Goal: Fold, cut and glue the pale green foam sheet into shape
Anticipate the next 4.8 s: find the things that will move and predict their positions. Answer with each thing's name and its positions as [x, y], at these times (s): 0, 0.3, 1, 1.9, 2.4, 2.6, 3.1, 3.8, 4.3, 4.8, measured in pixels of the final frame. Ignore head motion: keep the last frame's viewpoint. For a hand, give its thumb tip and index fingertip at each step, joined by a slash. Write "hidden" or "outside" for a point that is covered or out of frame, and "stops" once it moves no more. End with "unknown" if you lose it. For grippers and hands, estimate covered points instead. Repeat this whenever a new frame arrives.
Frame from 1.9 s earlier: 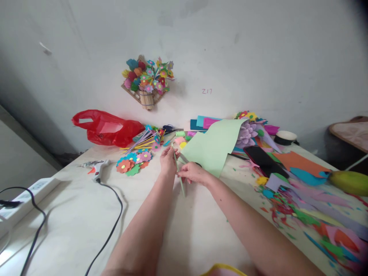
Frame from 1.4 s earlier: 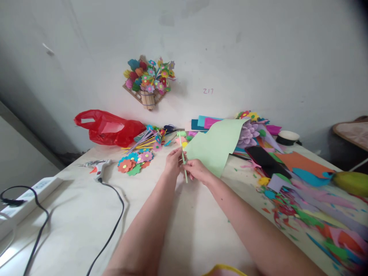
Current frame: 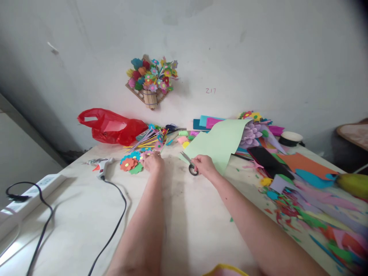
pale green sheet: [206, 151] [206, 151] [206, 151] [207, 156] [208, 155] [207, 155] [208, 154] [207, 146] [212, 136] [212, 135]
black-handled scissors: [190, 164] [191, 164] [191, 165] [207, 151] [238, 148] [236, 150] [235, 157] stops
left hand: [159, 156]/[160, 154] [159, 156]/[160, 151] [182, 157]/[181, 155] [186, 161]/[181, 158] [183, 158]/[181, 155] [182, 159]/[180, 152] [184, 155]/[186, 151] [184, 146]/[185, 140] [183, 150]/[185, 147] [180, 151]/[180, 147]
right hand: [193, 160]/[192, 165] [197, 162]/[197, 161] [197, 168]/[195, 164] [215, 157]/[210, 151] [241, 153]/[240, 151] [239, 156]/[238, 154] [208, 156]/[212, 152] [177, 171]/[179, 161] [181, 152]/[181, 144] [182, 147]/[184, 143]

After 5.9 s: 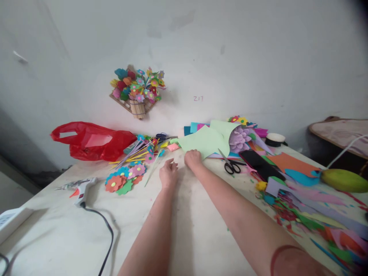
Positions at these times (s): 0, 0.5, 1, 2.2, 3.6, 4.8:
pale green sheet: [202, 143] [202, 143] [206, 140] [185, 166] [193, 163] [188, 161]
left hand: [174, 164]/[174, 159] [170, 165]/[170, 162] [170, 168]/[159, 168] [187, 180]/[184, 171] unknown
right hand: [187, 157]/[188, 156] [186, 156]/[186, 155] [191, 145]/[190, 144] [202, 190]/[197, 188] [207, 177]/[205, 178] [199, 179]/[198, 179]

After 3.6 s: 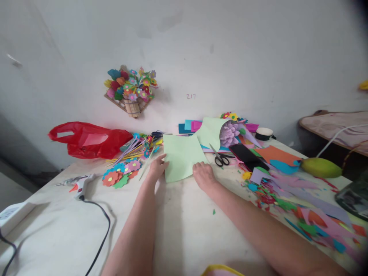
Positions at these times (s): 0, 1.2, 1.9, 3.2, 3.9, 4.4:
right hand: [198, 170]/[196, 171] [190, 172]/[190, 172] [191, 171]/[191, 173] [187, 171]/[190, 173] [189, 171]/[191, 173] [192, 171]/[194, 172]

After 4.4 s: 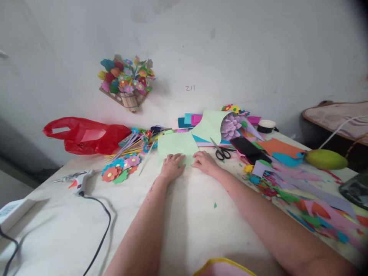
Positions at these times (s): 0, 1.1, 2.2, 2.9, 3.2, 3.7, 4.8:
right hand: [193, 165]/[195, 166] [196, 164]/[198, 165] [195, 164]/[199, 166] [198, 164]/[202, 165] [199, 163]/[203, 164] [203, 163]/[205, 164] [194, 164]/[198, 152]

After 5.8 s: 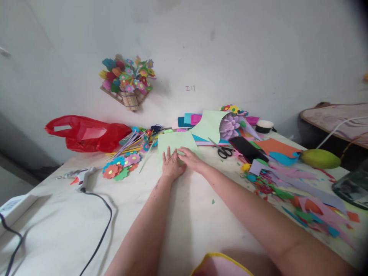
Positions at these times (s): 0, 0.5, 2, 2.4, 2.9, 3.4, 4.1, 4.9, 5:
left hand: [184, 165]/[181, 153] [169, 162]/[170, 158] [169, 168]/[168, 168] [169, 167]/[167, 168] [169, 168]/[166, 169] [169, 167]/[166, 169] [169, 167]/[166, 170] [159, 164]/[159, 168] [159, 165]/[158, 169]
right hand: [181, 156]/[178, 150] [187, 163]/[178, 157] [177, 166]/[178, 167] [176, 166]/[178, 167] [176, 166]/[179, 167] [174, 166]/[178, 164] [182, 161]/[180, 161] [179, 164]/[174, 160] [177, 164]/[172, 161]

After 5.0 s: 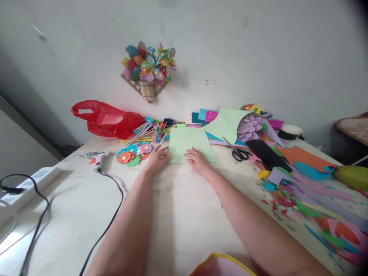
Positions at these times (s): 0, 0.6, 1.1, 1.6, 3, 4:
left hand: [169, 157]/[168, 161] [170, 160]/[170, 159] [170, 159]/[169, 160] [172, 161]/[169, 161] [175, 159]/[173, 149] [173, 159]/[170, 151]
right hand: [187, 160]/[183, 156] [178, 163]/[176, 162] [176, 161]/[176, 163] [176, 161]/[176, 163] [177, 160]/[176, 152] [203, 158]/[202, 151]

